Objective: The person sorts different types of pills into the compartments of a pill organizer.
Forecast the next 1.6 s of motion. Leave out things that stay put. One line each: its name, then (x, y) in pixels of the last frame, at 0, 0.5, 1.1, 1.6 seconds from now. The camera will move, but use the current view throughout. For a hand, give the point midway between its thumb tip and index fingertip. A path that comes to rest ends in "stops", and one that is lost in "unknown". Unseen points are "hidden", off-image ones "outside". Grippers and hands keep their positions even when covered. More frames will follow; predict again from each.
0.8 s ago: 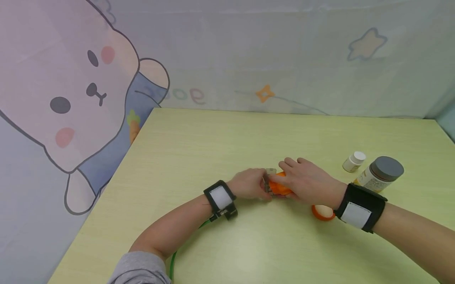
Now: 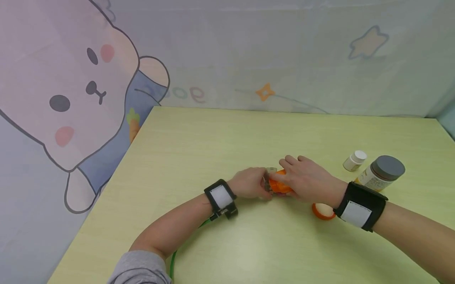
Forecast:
orange pill bottle: (282, 183) (281, 183) (284, 182) (303, 188)
right hand: (280, 181) (279, 180) (281, 181) (295, 184)

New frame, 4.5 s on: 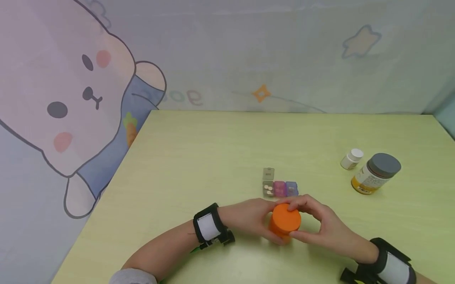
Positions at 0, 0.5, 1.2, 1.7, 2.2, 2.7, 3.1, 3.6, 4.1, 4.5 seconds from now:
orange pill bottle: (282, 227) (282, 227) (283, 227) (283, 227) (283, 227) (283, 224) (285, 223) (308, 216) (328, 168) (329, 155)
orange bottle cap: (287, 218) (286, 218) (286, 218) (286, 218) (286, 218) (286, 216) (288, 216) (313, 208) (334, 157) (336, 145)
left hand: (291, 219) (288, 224) (288, 224) (288, 222) (289, 223) (288, 220) (288, 220) (279, 208) (271, 195) (263, 184)
right hand: (293, 214) (285, 209) (290, 206) (281, 206) (300, 209) (274, 207) (275, 209) (299, 201) (323, 156) (330, 140)

